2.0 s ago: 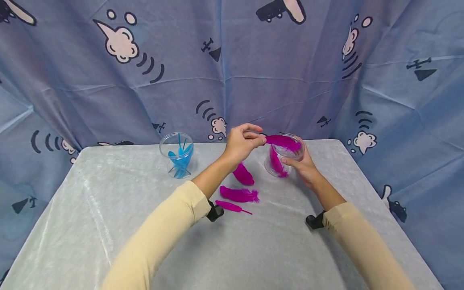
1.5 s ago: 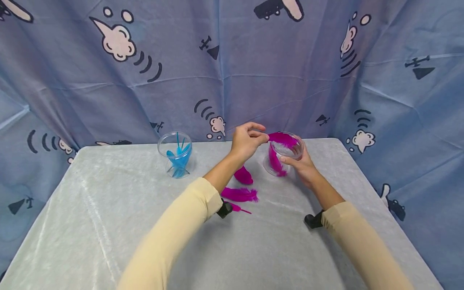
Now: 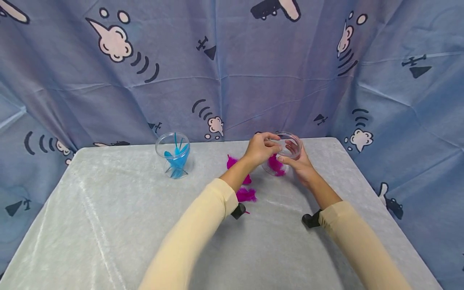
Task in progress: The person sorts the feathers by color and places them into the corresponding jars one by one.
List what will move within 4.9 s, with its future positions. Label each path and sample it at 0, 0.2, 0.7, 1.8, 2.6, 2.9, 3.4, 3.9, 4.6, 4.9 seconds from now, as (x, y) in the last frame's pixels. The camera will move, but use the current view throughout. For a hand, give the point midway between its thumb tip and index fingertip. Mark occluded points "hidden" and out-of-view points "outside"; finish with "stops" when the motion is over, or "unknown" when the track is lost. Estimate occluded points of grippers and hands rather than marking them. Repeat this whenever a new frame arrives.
narrow magenta feather: (247, 213) (247, 213) (247, 213) (247, 213) (228, 209) (232, 206) (240, 193) (255, 166) (269, 140) (272, 137)
left hand: (288, 144) (285, 146) (256, 170) (228, 201) (229, 201) (232, 198) (240, 183) (250, 160) (264, 134) (269, 131)

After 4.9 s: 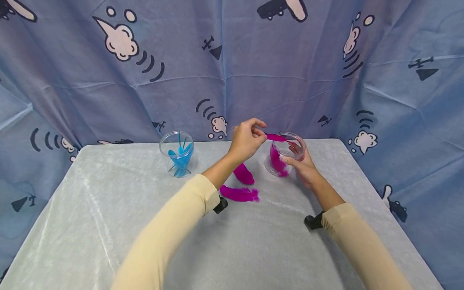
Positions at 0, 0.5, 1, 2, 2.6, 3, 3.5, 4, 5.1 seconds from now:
narrow magenta feather: (278, 139) (282, 146) (286, 150) hidden hidden hidden hidden hidden hidden
curved magenta feather: (239, 194) (239, 194) (239, 194) (239, 194) (239, 194) (239, 194) (240, 197) (241, 196) (253, 172)
left hand: (273, 132) (284, 135) (289, 138) (284, 152) (243, 173) (236, 186) (235, 191) (236, 191) (249, 164)

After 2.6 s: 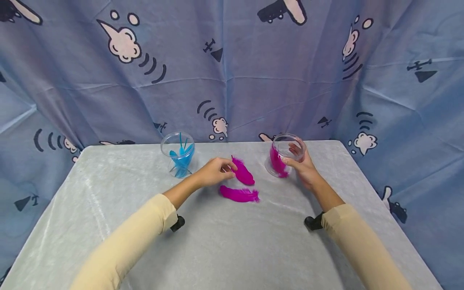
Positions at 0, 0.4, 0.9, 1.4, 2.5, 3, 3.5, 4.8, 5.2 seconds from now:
curved magenta feather: (239, 195) (239, 195) (240, 196) (241, 196) (253, 172) (267, 154) (276, 143) (289, 148) (280, 164)
left hand: (244, 174) (237, 187) (236, 192) (236, 191) (249, 165) (259, 148) (270, 139) (286, 145) (287, 146)

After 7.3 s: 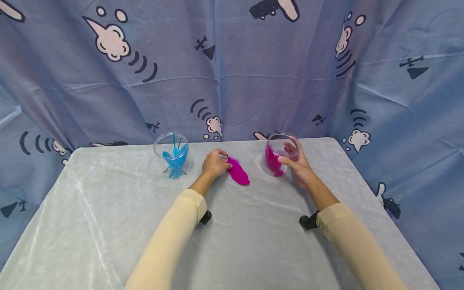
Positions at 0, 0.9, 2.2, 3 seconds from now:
broad magenta feather: (238, 172) (237, 171) (249, 146) hidden
left hand: (237, 161) (234, 159) (251, 130) unknown

